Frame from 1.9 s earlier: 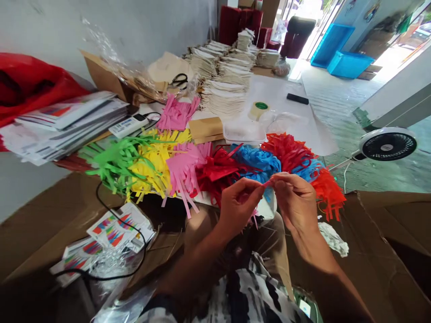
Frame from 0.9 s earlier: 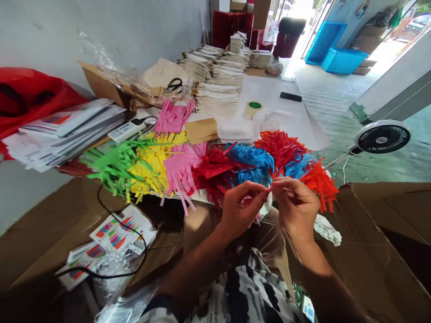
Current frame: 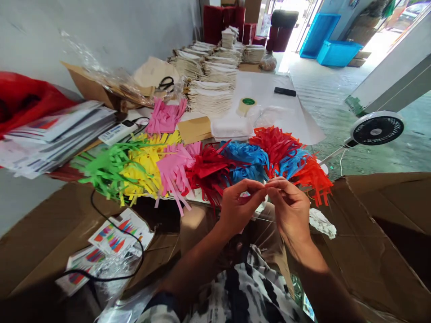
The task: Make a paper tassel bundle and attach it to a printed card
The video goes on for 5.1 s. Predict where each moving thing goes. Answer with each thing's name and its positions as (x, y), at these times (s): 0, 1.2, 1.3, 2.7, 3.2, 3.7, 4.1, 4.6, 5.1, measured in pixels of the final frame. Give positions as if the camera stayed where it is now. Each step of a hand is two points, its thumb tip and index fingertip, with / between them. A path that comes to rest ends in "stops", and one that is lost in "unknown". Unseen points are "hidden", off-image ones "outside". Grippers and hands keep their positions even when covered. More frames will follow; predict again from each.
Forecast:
pink paper tassel: (253, 203) (256, 220) (256, 222) (277, 154) (265, 145) stops
left hand: (270, 191)/(265, 192) (278, 199)/(273, 199) (276, 199)/(272, 198) (245, 207)/(246, 208) (160, 167)/(157, 168) (161, 167)/(159, 163) (163, 169)/(159, 166) (160, 169)/(162, 167) (156, 166)/(157, 163)
right hand: (266, 189)/(265, 190) (278, 199)/(276, 197) (277, 199)/(275, 200) (294, 141)/(286, 141) (246, 175)/(235, 172) (152, 195)/(151, 203) (173, 162)/(176, 165) (169, 159)/(170, 162) (167, 156)/(169, 160)

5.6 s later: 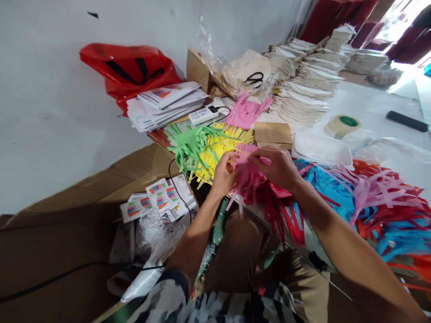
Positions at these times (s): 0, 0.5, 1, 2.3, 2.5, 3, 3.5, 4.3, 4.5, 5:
pink fringed tissue sheet: (246, 165) (301, 124) (390, 227) (328, 248) (329, 251) (332, 256) (328, 251) (330, 248) (330, 247) (335, 251)
left hand: (239, 166)/(240, 160) (235, 160)/(235, 157) outside (331, 289)/(351, 277) (332, 282)/(341, 279) (329, 269)/(330, 266) (331, 249)/(319, 245) (334, 246)/(348, 240) (350, 287)/(353, 267) (331, 269)/(334, 261)
right hand: (252, 157)/(249, 161) (351, 104)/(335, 111) outside (364, 267)/(366, 250) (351, 296)/(357, 265) (369, 295)/(356, 281) (361, 263)/(359, 275) (352, 251)/(357, 269) (358, 256)/(360, 265) (365, 290)/(352, 269)

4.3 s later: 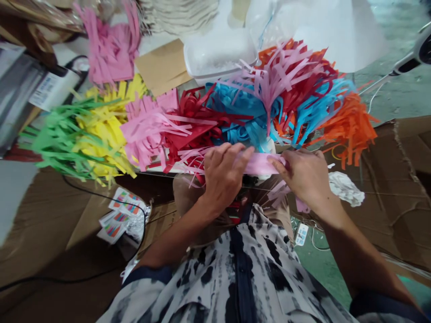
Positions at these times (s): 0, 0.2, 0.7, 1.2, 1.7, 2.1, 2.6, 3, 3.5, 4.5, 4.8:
pink fringed tissue sheet: (260, 164) (263, 163) (265, 165) (266, 165) (261, 163) (260, 162) (262, 163) (266, 163) (263, 159) (264, 160) (271, 160)
left hand: (249, 164)/(257, 152) (270, 189)/(271, 171) (254, 184)/(257, 175) (258, 176)/(260, 172) (249, 165)/(243, 167) (246, 159)/(239, 160) (241, 167)/(247, 169) (254, 165)/(253, 165) (251, 160)/(248, 160) (243, 162)/(248, 163) (256, 162)/(255, 163)
right hand: (271, 157)/(283, 168) (277, 158)/(284, 163) (284, 182)/(273, 173) (280, 174)/(278, 175) (281, 163)/(282, 164) (279, 157)/(285, 162) unknown

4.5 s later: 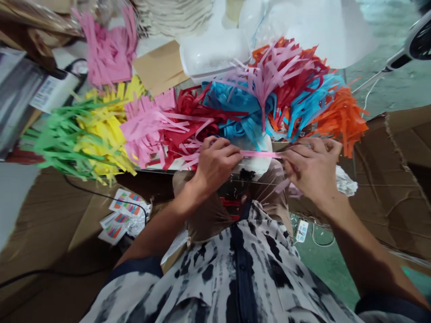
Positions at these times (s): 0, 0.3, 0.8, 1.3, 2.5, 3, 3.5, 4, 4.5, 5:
pink fringed tissue sheet: (260, 154) (267, 155) (260, 152) (259, 151) (256, 205) (244, 241) (205, 202) (160, 155) (137, 161) (155, 192)
left hand: (240, 157)/(244, 158) (252, 157)/(251, 158) (252, 152)/(247, 151) (247, 147)/(248, 147) (258, 200)/(260, 189) (263, 193)/(254, 192) (238, 164)/(231, 157) (192, 126)/(199, 135) (175, 124)/(185, 131) (202, 155)/(207, 163)
right hand: (284, 157)/(278, 158) (284, 158)/(284, 160) (273, 152)/(275, 154) (280, 154)/(276, 152) (273, 190)/(262, 192) (255, 173)/(257, 176) (235, 147)/(240, 153) (211, 68)/(213, 68) (193, 56)/(193, 60) (201, 149)/(194, 148)

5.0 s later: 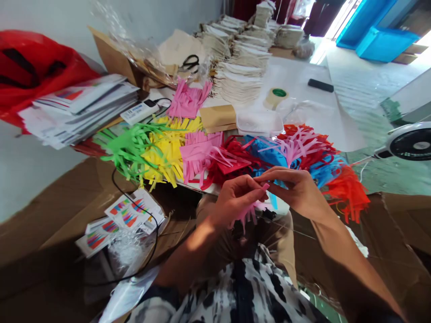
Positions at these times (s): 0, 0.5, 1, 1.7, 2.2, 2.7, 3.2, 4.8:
pink fringed tissue sheet: (251, 206) (258, 207) (263, 209) (266, 208) (278, 208) (299, 137) (293, 144) (293, 144)
left hand: (268, 189)/(261, 195) (286, 204)/(284, 207) (291, 208)/(291, 209) (298, 211)/(294, 203) (290, 208)/(287, 214) (189, 157)/(193, 160) (142, 161)/(157, 151) (147, 151)/(147, 146)
right hand: (260, 184)/(253, 182) (292, 195)/(296, 195) (295, 201)/(298, 201) (297, 202)/(300, 206) (294, 201)/(291, 194) (294, 165)/(287, 148) (181, 159)/(178, 161) (109, 202)/(127, 203)

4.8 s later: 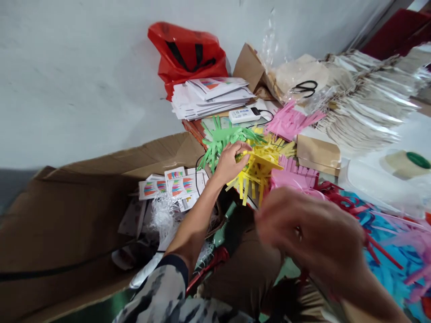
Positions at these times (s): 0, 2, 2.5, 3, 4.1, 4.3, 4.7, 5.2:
yellow fringed tissue sheet: (259, 163) (355, 151) outside outside outside outside (372, 322) outside
left hand: (247, 156)/(250, 151) (254, 167)/(256, 165) (251, 172)/(255, 172) (259, 173)/(263, 172) outside (367, 293)/(383, 291) outside (382, 319)/(371, 316)
right hand: (264, 224)/(259, 224) (427, 155)/(415, 152) unknown

